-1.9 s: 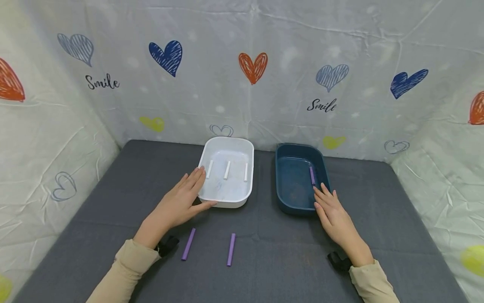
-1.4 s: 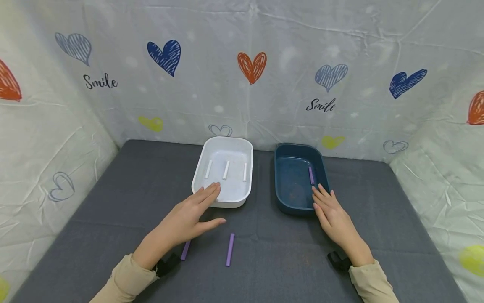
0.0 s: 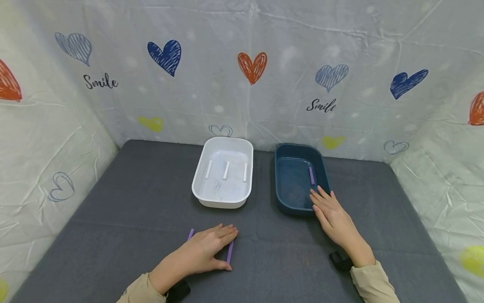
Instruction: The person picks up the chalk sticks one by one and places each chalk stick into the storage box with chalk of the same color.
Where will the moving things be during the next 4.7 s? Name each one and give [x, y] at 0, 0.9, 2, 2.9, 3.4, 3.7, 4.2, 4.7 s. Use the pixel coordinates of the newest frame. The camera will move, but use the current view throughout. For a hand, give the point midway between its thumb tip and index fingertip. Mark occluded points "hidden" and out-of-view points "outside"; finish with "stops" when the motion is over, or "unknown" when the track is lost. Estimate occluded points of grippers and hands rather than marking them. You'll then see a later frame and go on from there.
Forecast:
purple chalk stick: [231, 250] [232, 248] [241, 239] [255, 226] [260, 214] [265, 206] [275, 197] [280, 191]
left hand: [221, 246] [223, 245] [232, 235] [245, 223] [250, 211] [255, 204] [264, 195] [270, 190]

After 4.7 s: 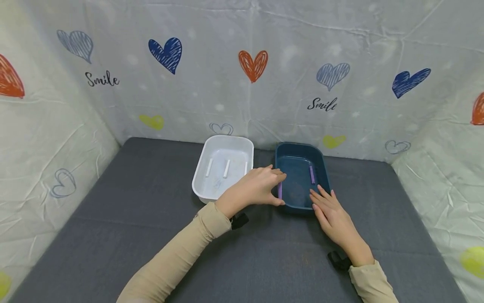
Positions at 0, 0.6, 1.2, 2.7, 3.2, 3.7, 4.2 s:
purple chalk stick: [280, 189] [289, 182] [300, 176] [304, 172] [301, 171] hidden hidden
left hand: [270, 189] [279, 182] [288, 178] [292, 173] [289, 173] [286, 177] [285, 180]

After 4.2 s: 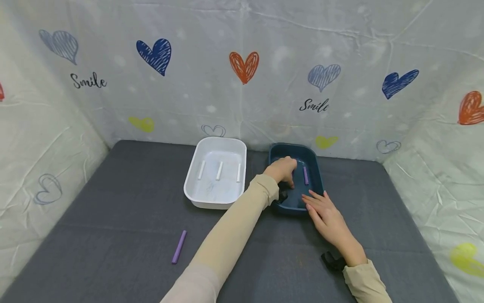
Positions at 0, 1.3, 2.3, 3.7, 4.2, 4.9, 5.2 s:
left hand: [278, 181] [282, 168] [260, 175] [190, 207] [177, 230] [172, 250] [171, 249]

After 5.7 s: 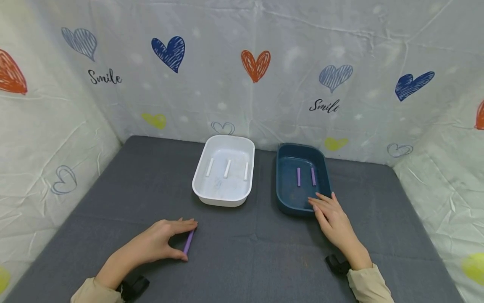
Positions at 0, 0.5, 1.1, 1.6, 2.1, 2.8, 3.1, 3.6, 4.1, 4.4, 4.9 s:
purple chalk stick: [189, 242] [198, 235] [212, 231] [228, 227] [241, 223] [257, 218] [262, 211] [270, 202] [280, 190] [284, 184] [288, 172]
left hand: [181, 238] [190, 232] [203, 227] [218, 223] [231, 220] [248, 215] [251, 209] [259, 200] [269, 189] [274, 184] [277, 172]

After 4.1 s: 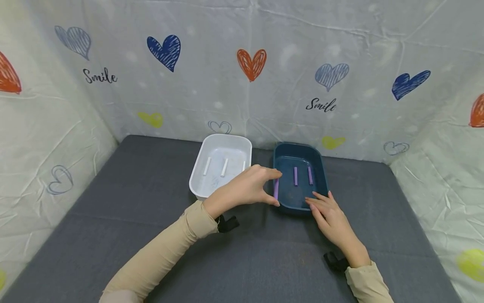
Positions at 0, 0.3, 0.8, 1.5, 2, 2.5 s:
purple chalk stick: [276, 189] [281, 183] [284, 171] hidden hidden hidden
left hand: [266, 189] [270, 183] [273, 171] [275, 167] [274, 170] [271, 176]

